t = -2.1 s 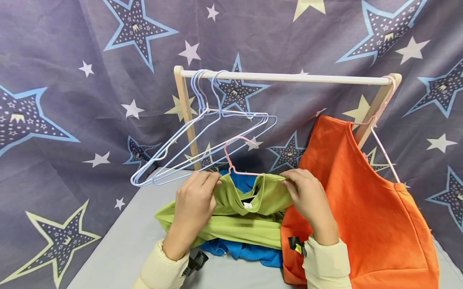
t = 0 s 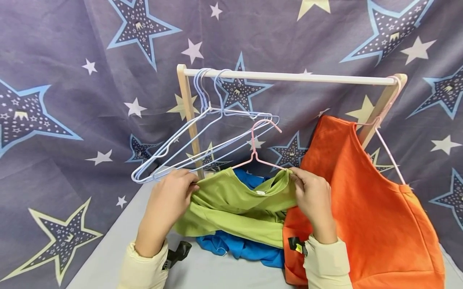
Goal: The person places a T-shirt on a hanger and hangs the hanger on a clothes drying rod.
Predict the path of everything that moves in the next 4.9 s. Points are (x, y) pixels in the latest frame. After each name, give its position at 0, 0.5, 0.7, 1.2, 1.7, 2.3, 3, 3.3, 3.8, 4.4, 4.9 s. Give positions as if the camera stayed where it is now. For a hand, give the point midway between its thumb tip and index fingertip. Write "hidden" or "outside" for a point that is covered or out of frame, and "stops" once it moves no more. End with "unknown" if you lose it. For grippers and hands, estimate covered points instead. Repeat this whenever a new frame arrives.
green T-shirt: (237, 207) (237, 205) (237, 203) (236, 200) (234, 195) (236, 208) (237, 210) (236, 209) (236, 210) (239, 209) (245, 214)
pink hanger: (255, 158) (264, 152) (270, 148) (275, 146) (287, 143) (253, 157) (254, 163) (249, 161) (248, 160) (256, 161) (270, 161)
left hand: (193, 185) (186, 180) (182, 178) (174, 177) (166, 180) (192, 181) (190, 182) (185, 182) (184, 180) (192, 185) (208, 187)
right hand: (284, 172) (289, 169) (293, 168) (298, 168) (305, 167) (281, 170) (282, 177) (283, 176) (298, 176) (293, 171) (266, 171)

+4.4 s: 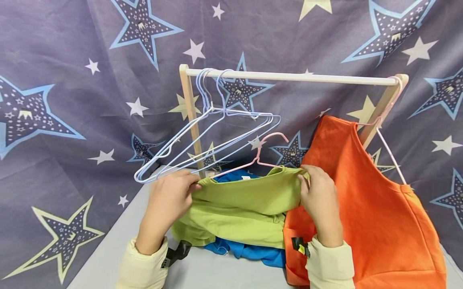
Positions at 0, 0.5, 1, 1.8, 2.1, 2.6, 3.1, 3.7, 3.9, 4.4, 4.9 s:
green T-shirt: (240, 209) (246, 213) (254, 214) (256, 219) (248, 223) (248, 230) (278, 218) (327, 206) (347, 204) (354, 206) (350, 211)
pink hanger: (258, 161) (271, 161) (279, 165) (278, 166) (273, 166) (281, 159) (307, 142) (350, 100) (369, 94) (377, 103) (375, 118)
left hand: (194, 184) (209, 186) (227, 196) (233, 205) (221, 188) (188, 162) (178, 154) (176, 152) (175, 153) stops
right hand: (294, 170) (267, 170) (265, 169) (261, 171) (256, 175) (270, 170) (299, 151) (336, 112) (356, 106) (363, 118) (366, 129)

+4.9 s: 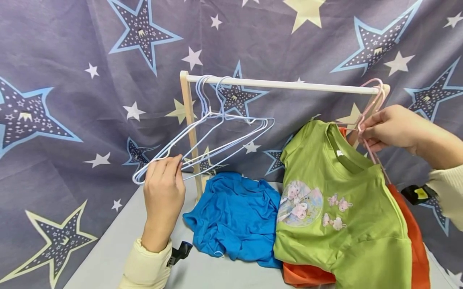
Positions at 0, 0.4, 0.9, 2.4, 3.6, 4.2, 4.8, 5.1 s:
light blue wire hanger: (222, 140) (222, 141) (228, 139) (240, 133) (228, 157) (227, 158) (237, 157) (243, 162)
blue T-shirt: (234, 218) (234, 218) (234, 218) (234, 218) (230, 221) (229, 220) (238, 222) (244, 222)
left hand: (175, 159) (175, 159) (189, 166) (209, 173) (185, 179) (181, 181) (194, 180) (199, 185)
right hand: (353, 134) (354, 139) (356, 142) (289, 166) (217, 196) (225, 203) (242, 194) (254, 192)

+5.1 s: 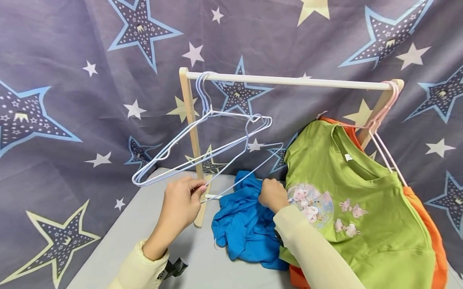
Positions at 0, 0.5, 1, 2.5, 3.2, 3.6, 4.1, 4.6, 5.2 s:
light blue wire hanger: (245, 162) (241, 169) (231, 164) (231, 164) (232, 169) (229, 171) (221, 177) (218, 181) (222, 182)
left hand: (201, 185) (198, 189) (188, 188) (188, 187) (188, 190) (181, 195) (171, 200) (168, 203) (169, 205)
right hand: (257, 191) (246, 188) (241, 196) (248, 203) (275, 183) (264, 183) (264, 182) (268, 173) (270, 165)

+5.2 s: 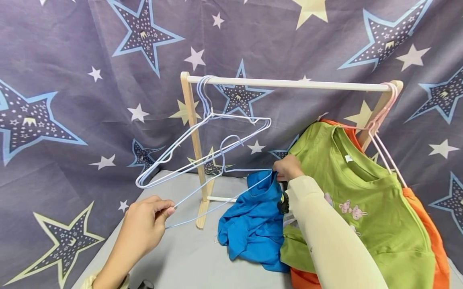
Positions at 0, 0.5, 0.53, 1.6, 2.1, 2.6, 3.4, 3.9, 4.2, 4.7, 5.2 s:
light blue wire hanger: (223, 184) (228, 183) (228, 183) (236, 181) (233, 175) (236, 173) (243, 176) (246, 179) (249, 182) stops
left hand: (171, 207) (178, 207) (179, 208) (191, 211) (186, 200) (189, 193) (193, 195) (195, 197) (198, 199) (202, 201) (203, 202)
right hand: (272, 167) (270, 163) (270, 163) (261, 159) (261, 156) (262, 158) (263, 160) (262, 166) (261, 169) (259, 170) (254, 171)

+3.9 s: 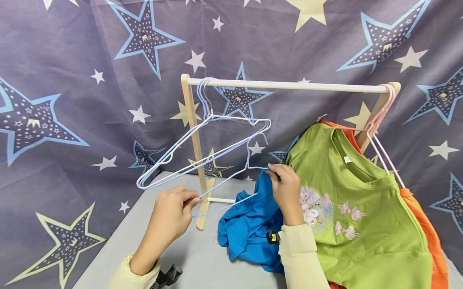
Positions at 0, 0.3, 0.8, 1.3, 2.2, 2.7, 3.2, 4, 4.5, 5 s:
light blue wire hanger: (246, 180) (249, 183) (251, 184) (251, 185) (259, 183) (260, 183) (261, 184) (265, 173) (269, 167) (268, 161)
left hand: (195, 197) (198, 199) (202, 202) (203, 202) (203, 196) (229, 196) (239, 195) (230, 205) (219, 197) (212, 192)
right hand: (262, 167) (261, 170) (258, 171) (254, 172) (263, 171) (266, 171) (267, 172) (274, 167) (280, 164) (280, 163)

